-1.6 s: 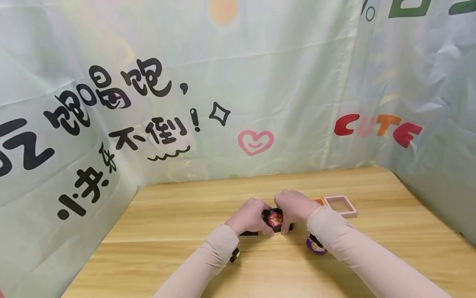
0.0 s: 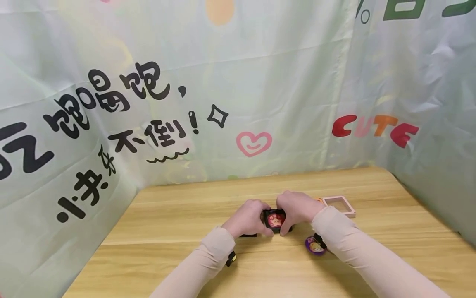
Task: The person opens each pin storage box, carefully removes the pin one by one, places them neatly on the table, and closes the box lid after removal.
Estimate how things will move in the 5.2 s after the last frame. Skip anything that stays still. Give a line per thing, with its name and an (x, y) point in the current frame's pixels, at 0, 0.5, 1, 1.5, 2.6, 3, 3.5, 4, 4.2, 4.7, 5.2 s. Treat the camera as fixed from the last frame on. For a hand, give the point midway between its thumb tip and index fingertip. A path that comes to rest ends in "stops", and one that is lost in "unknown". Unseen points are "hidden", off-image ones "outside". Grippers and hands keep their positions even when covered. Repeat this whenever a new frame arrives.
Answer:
black square pin box with clear window: (275, 221) (274, 209) (275, 204) (272, 206) (272, 211) (273, 215) stops
red round pin with yellow star: (275, 220) (274, 210) (274, 205) (270, 207) (271, 212) (272, 216) stops
left hand: (277, 225) (273, 211) (270, 204) (269, 211) (272, 216) (274, 221) stops
right hand: (287, 228) (281, 211) (281, 207) (277, 209) (281, 218) (284, 225) (287, 228) (286, 227) (285, 227) (284, 222) (278, 206)

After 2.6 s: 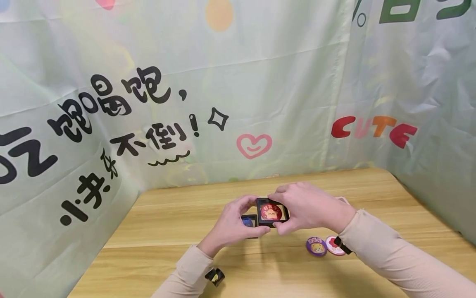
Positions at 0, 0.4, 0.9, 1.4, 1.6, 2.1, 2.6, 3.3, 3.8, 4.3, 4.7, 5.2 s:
right hand: (281, 219) (284, 225) (288, 228) (286, 228) (285, 228) (284, 222) (278, 207) (281, 200) (277, 196) (277, 193) (277, 189) (297, 181)

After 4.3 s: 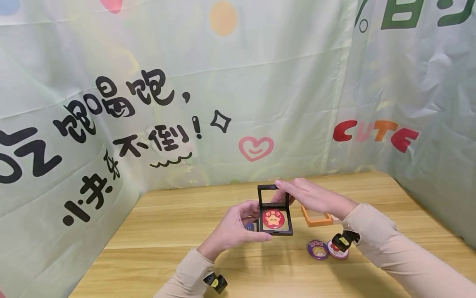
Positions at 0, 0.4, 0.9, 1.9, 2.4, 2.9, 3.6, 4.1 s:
black square pin box with clear window: (274, 211) (273, 210) (270, 208) (266, 203) stops
red round pin with yellow star: (274, 219) (271, 218) (269, 217) (265, 212) (266, 213) (266, 214) (272, 214) (286, 210)
left hand: (274, 225) (271, 225) (270, 222) (267, 218) (268, 219) (268, 218) (265, 219) (264, 218)
right hand: (279, 195) (280, 192) (299, 184) (267, 217) (266, 219) (267, 220) (273, 218) (286, 215)

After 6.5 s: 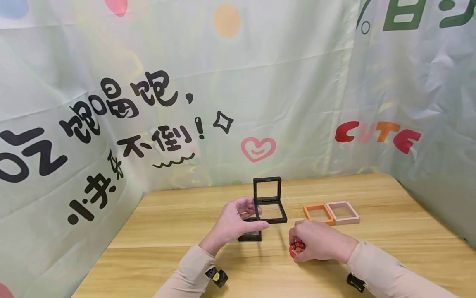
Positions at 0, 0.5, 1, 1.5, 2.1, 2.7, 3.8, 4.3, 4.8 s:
black square pin box with clear window: (269, 201) (268, 201) (268, 201) (271, 205) (275, 211) (275, 213) (272, 218) stops
left hand: (267, 214) (268, 214) (267, 216) (270, 220) (274, 224) (274, 225) (271, 222) (271, 225) (271, 227)
right hand: (299, 256) (298, 250) (291, 225) (291, 208) (285, 194) (284, 199) (280, 215) (280, 221) (280, 221)

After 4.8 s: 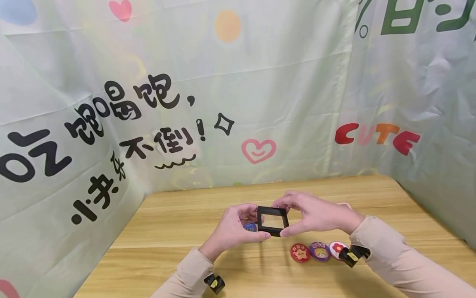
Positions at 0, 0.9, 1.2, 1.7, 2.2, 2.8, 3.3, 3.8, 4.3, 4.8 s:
black square pin box with clear window: (272, 220) (272, 219) (275, 218) (276, 217) (282, 214) (291, 213) (292, 218) stops
right hand: (280, 221) (278, 222) (276, 222) (278, 221) (284, 217) (293, 218) (296, 222) stops

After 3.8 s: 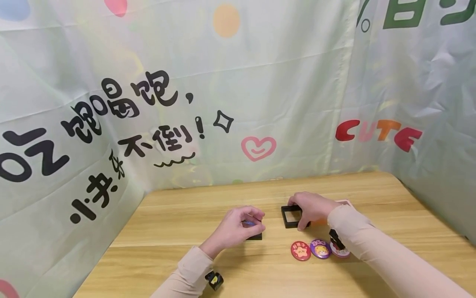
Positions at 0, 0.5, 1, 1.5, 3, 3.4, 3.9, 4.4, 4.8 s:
left hand: (270, 224) (267, 224) (266, 223) (266, 221) (248, 228) (248, 232) (248, 235) (247, 238) (248, 240)
right hand: (298, 220) (298, 220) (298, 220) (298, 220) (259, 230) (258, 233) (258, 234) (258, 237) (259, 239)

